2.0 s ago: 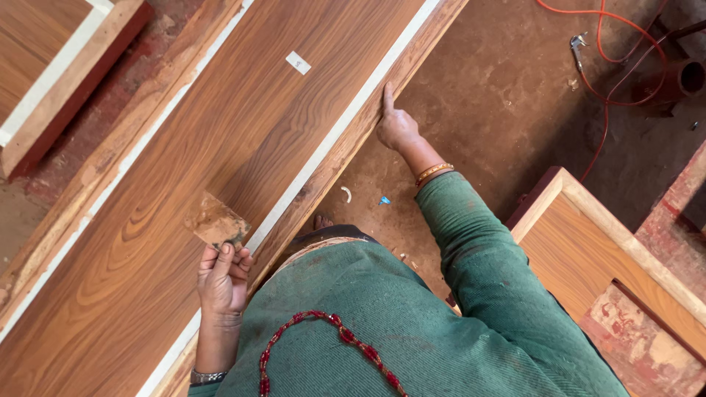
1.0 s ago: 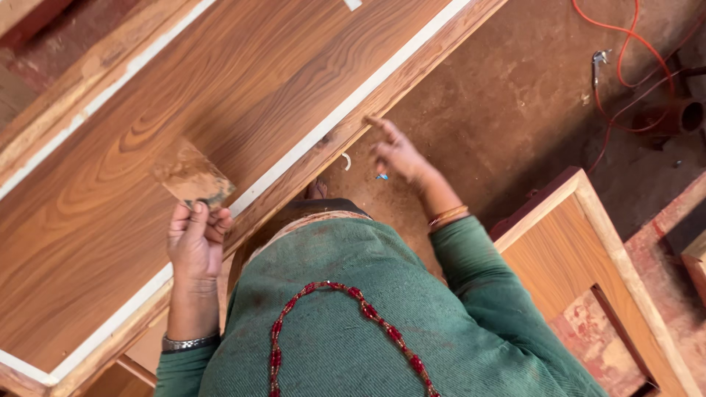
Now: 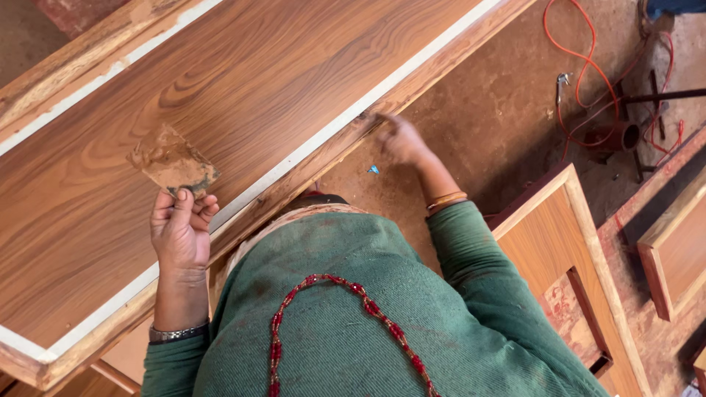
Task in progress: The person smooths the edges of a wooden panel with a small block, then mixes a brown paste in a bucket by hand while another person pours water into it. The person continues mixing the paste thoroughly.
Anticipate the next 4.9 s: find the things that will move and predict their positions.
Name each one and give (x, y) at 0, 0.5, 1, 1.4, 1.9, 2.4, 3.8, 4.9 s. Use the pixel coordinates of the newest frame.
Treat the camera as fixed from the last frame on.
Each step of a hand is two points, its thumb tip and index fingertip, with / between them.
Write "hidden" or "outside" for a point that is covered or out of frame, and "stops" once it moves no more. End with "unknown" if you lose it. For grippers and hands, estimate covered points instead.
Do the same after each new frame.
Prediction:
flat metal scraper coated with brown putty: (173, 161) (227, 158) (247, 152) (201, 157) (120, 175) (127, 106) (206, 58) (232, 68)
left hand: (183, 188)/(187, 186) (224, 179)/(232, 175) (243, 171)/(252, 168) (199, 179)/(204, 174) (131, 199)/(129, 199) (142, 143)/(145, 137) (208, 95)/(212, 77) (237, 96)/(241, 76)
right hand: (374, 138)/(388, 106) (379, 145)/(384, 104) (290, 141)/(240, 128) (284, 135)/(250, 135) (320, 167)/(312, 139) (347, 139)/(366, 102) (362, 134)/(366, 122) (381, 145)/(386, 138)

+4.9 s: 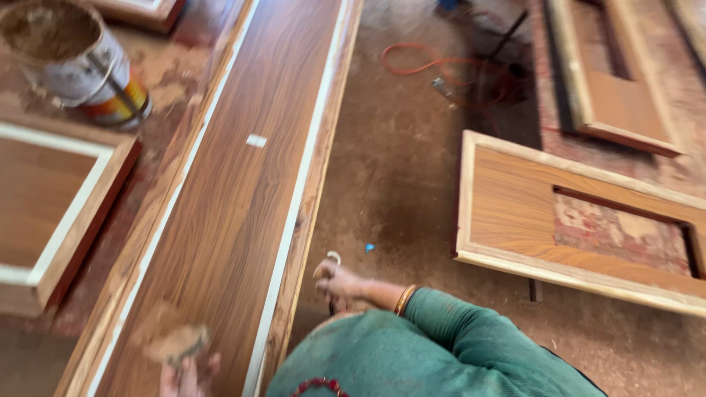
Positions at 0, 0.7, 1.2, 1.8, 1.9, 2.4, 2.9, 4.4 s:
flat metal scraper coated with brown putty: (171, 335) outside outside outside outside outside outside outside
left hand: (186, 350)/(181, 335) outside outside outside outside outside outside outside
right hand: (317, 284)/(316, 276) (278, 333)/(270, 328) (267, 352)/(243, 335) (272, 352)/(254, 348) (269, 361)/(254, 363) (252, 377)/outside (243, 379)/outside outside

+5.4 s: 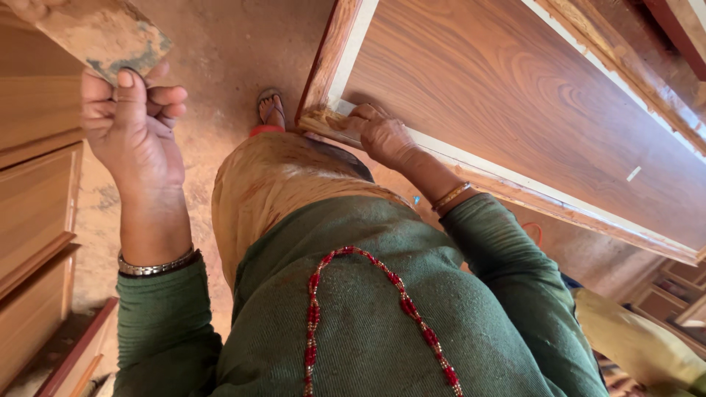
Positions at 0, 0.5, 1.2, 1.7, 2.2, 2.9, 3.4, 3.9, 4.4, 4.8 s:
flat metal scraper coated with brown putty: (105, 33) (109, 9) outside outside outside outside outside outside outside outside
left hand: (123, 73)/(125, 62) (138, 65)/(141, 54) (153, 11)/(161, 8) (155, 4)/(165, 5) outside (160, 3)/outside outside outside outside outside
right hand: (364, 132)/(338, 122) (351, 115)/(344, 96) (356, 145)/(376, 112) (352, 145)/(366, 112) (394, 146)/(411, 131) (390, 152)/(420, 137) (391, 157)/(406, 155) (418, 179)/(444, 175) (436, 183)/(446, 190) (437, 177)/(447, 181)

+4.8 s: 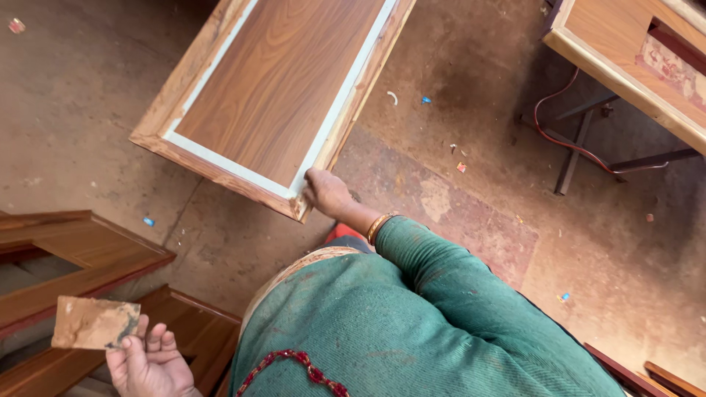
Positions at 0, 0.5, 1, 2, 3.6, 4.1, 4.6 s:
flat metal scraper coated with brown putty: (96, 323) (113, 320) (137, 314) (97, 349) (119, 339) hidden hidden
left hand: (126, 338)/(127, 328) (138, 335)/(138, 323) (157, 321)/(161, 312) (130, 365)/(126, 354) (164, 311)/(156, 304) unknown
right hand: (306, 190)/(309, 179) (301, 197)/(299, 190) (307, 199)/(303, 190) (300, 184)/(300, 171) (303, 205)/(291, 185) (322, 211)/(312, 195) (315, 209)/(306, 190)

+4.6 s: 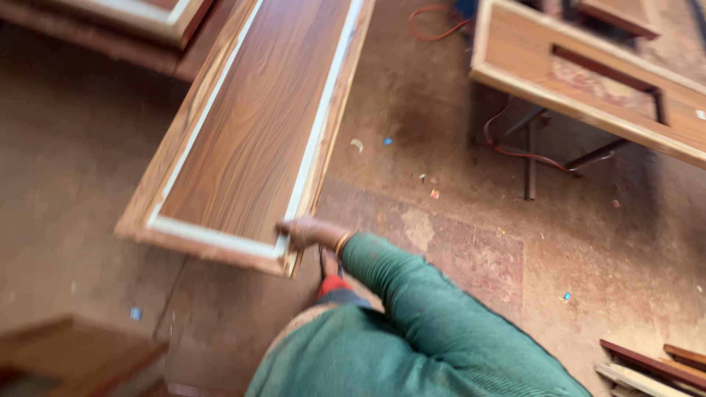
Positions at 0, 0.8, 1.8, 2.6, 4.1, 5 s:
flat metal scraper coated with brown putty: hidden outside (187, 301) (171, 336) outside outside
left hand: (119, 395)/(120, 389) outside (186, 333)/(194, 324) (173, 365)/(180, 354) outside outside
right hand: (291, 251)/(281, 233) (264, 178)/(264, 173) (203, 283)/(162, 276) (198, 338)/(177, 335) (289, 207)/(274, 187) (288, 200)/(279, 187)

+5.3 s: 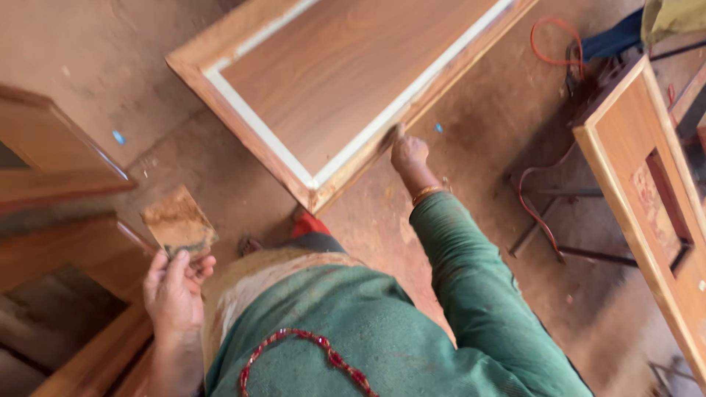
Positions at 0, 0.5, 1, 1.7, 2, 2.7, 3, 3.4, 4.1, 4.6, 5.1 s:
flat metal scraper coated with brown putty: (179, 222) (185, 189) (204, 122) (212, 95) (226, 90) (263, 81) (289, 87) (300, 104) (299, 114) (323, 116) (377, 167)
left hand: (184, 257)/(185, 247) (188, 227)/(191, 218) (202, 159)/(208, 153) (208, 129)/(212, 123) (217, 126)/(223, 120) (250, 112)/(259, 106) (274, 112)/(281, 107) (285, 128)/(292, 118) (288, 136)/(297, 122) (308, 146)/(314, 150) (354, 195)/(365, 195)
right hand: (403, 147)/(405, 127) (413, 132)/(412, 132) (405, 108)/(404, 111) (409, 106)/(417, 94) (412, 119)/(431, 95) (394, 150)/(398, 141) (393, 215)/(400, 208) (400, 256)/(401, 250) (401, 273)/(401, 265) (390, 258)/(388, 251) (388, 220)/(390, 178)

